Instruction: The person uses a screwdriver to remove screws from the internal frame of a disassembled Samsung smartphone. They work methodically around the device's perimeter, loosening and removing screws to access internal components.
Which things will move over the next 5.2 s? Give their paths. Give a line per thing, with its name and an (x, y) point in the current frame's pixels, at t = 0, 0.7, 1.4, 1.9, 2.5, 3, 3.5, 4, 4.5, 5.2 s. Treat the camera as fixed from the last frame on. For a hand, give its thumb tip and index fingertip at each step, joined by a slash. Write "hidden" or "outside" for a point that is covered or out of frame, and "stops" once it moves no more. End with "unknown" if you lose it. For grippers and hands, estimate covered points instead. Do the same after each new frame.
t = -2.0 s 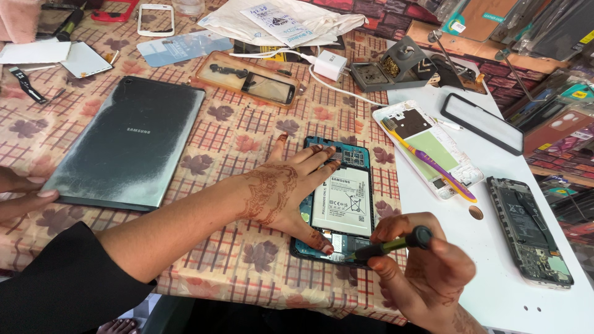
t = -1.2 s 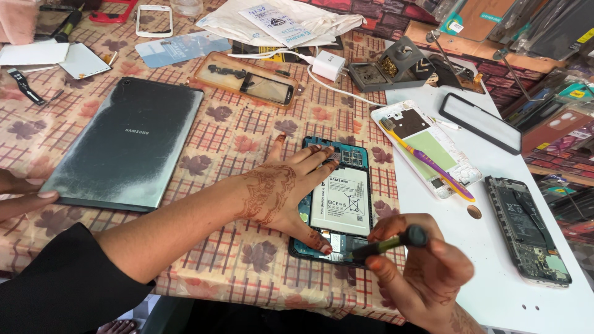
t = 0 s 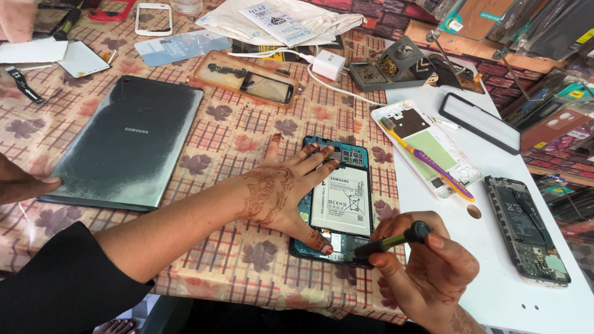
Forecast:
black and green precision screwdriver: (387, 243) (388, 240) (388, 248) (388, 246) (430, 205) (333, 122) (333, 128) (338, 126) (359, 133) (348, 203)
left hand: (319, 258)/(329, 160) (319, 257)/(325, 159) (318, 258)/(326, 161) (318, 257)/(325, 160) (321, 257)/(340, 174) (321, 254)/(343, 183) stops
right hand: (375, 261)/(434, 236) (389, 252)/(433, 220) (377, 263)/(432, 237) (377, 259)/(437, 235) (419, 212)/(493, 185) (336, 130)/(360, 93) (336, 136)/(352, 103) (339, 134)/(359, 100) (362, 131)/(391, 89) (354, 209)/(365, 167)

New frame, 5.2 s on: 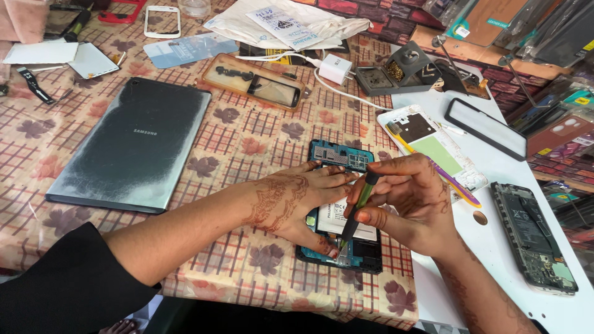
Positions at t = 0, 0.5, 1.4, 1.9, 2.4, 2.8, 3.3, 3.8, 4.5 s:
black and green precision screwdriver: (357, 209) (357, 209) (371, 240) (369, 237) (364, 235) (361, 229) (358, 227) (352, 220) (345, 216)
left hand: (327, 257)/(354, 184) (327, 258)/(354, 184) (325, 258)/(351, 184) (325, 258)/(351, 183) (326, 258)/(350, 184) (323, 258)/(346, 188) (324, 259)/(346, 190) (325, 258)/(350, 193) (324, 259)/(353, 199)
right hand: (363, 214)/(375, 173) (362, 218)/(374, 176) (394, 250)/(403, 229) (384, 244)/(388, 214) (380, 237)/(379, 206) (374, 233)/(377, 200) (369, 227)/(374, 193) (368, 230)/(370, 191) (348, 233)/(352, 177)

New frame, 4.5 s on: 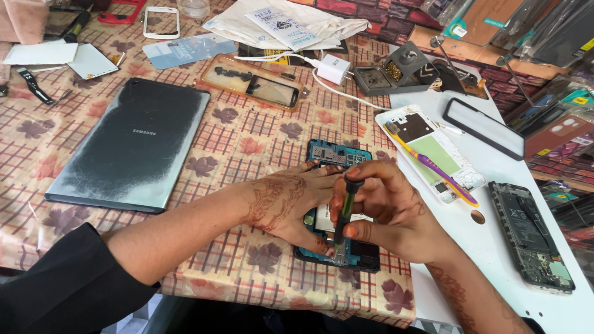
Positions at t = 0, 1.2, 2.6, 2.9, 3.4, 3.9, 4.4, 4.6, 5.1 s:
black and green precision screwdriver: (344, 215) (349, 215) (378, 158) (347, 174) (372, 147) (379, 145) (366, 155) stops
left hand: (323, 258)/(352, 198) (323, 258)/(348, 199) (273, 144)/(293, 142) (273, 153)/(288, 151) (269, 137)/(292, 129) (267, 149)/(292, 141) (268, 152)/(286, 153) (265, 148)/(289, 140) (262, 139)/(283, 142)
right hand: (348, 232)/(351, 177) (354, 225)/(357, 174) (371, 169)/(421, 126) (342, 185)/(385, 159) (370, 152)/(404, 137) (381, 148)/(413, 134) (370, 156)/(399, 134) (367, 156)/(397, 133) (361, 159)/(397, 129)

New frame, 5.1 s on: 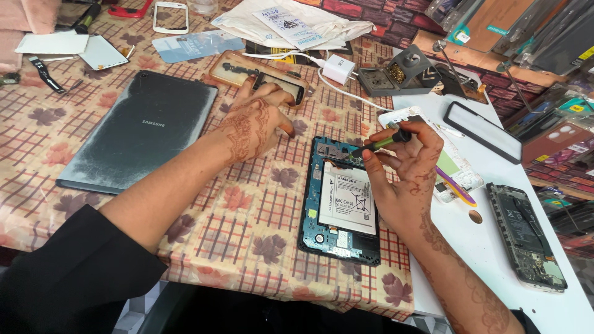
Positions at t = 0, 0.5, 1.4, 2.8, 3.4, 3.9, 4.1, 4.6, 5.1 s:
black and green precision screwdriver: (375, 147) (379, 143) (342, 157) (344, 152) (345, 152) (366, 140) (374, 135) (369, 135) (368, 135)
left hand: (269, 134)/(290, 137) (268, 133)/(290, 134) (270, 139)/(296, 139) (273, 145)/(297, 143) (275, 146)/(297, 144) (275, 147)/(302, 130) (273, 147)/(305, 134) (273, 146)/(310, 138) (274, 147)/(311, 137)
right hand: (367, 155)/(404, 126) (370, 152)/(415, 123) (353, 165)/(382, 160) (357, 162)/(384, 152) (357, 161)/(384, 151) (374, 147)/(409, 134) (379, 139)/(416, 127) (375, 139)/(408, 127) (375, 140)/(408, 126)

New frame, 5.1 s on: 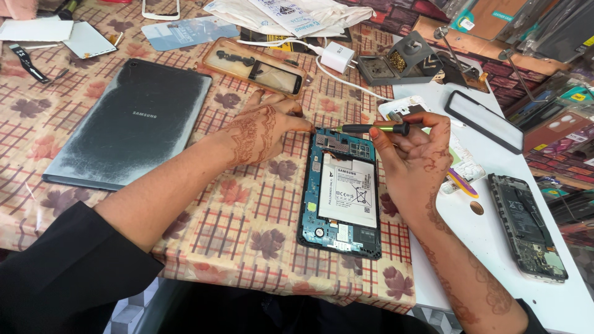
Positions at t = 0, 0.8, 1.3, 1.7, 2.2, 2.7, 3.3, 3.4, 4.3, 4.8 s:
black and green precision screwdriver: (369, 128) (371, 129) (390, 127) (386, 105) (368, 108) (361, 107) (355, 110) (355, 110) (346, 107) (334, 94)
left hand: (272, 141)/(310, 130) (272, 143)/(310, 131) (273, 141)/(309, 130) (273, 143)/(308, 131) (273, 144)/(308, 131) (274, 144)/(311, 115) (273, 146)/(310, 123) (274, 146)/(310, 125) (276, 145)/(315, 128) (282, 151)/(315, 128)
right hand: (376, 134)/(410, 120) (378, 133)/(413, 118) (410, 126)/(425, 125) (392, 109)/(419, 101) (365, 109)/(406, 91) (352, 118)/(394, 91) (345, 123)/(380, 95) (344, 123)/(379, 95) (346, 116)/(374, 91) (326, 93)/(352, 61)

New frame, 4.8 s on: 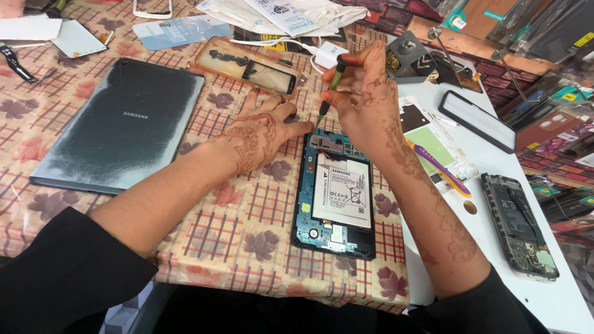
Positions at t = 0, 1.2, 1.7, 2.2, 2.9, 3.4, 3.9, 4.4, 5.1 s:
black and green precision screwdriver: (329, 94) (341, 97) (342, 97) (338, 95) (352, 95) (347, 93) (361, 95) (326, 116) (326, 113)
left hand: (277, 151)/(310, 128) (280, 152)/(311, 127) (280, 155)/(310, 128) (273, 141)/(302, 125) (265, 125)/(286, 103) (267, 130)/(286, 118) (267, 130)/(286, 119) (263, 122)/(278, 118) (263, 121)/(277, 118)
right hand: (321, 93)/(347, 61) (333, 105)/(369, 70) (342, 92)/(370, 72) (334, 107)/(365, 65) (337, 109)/(385, 62) (327, 103)/(372, 67) (341, 98)/(394, 69) (327, 119)/(359, 107) (327, 117)/(357, 104)

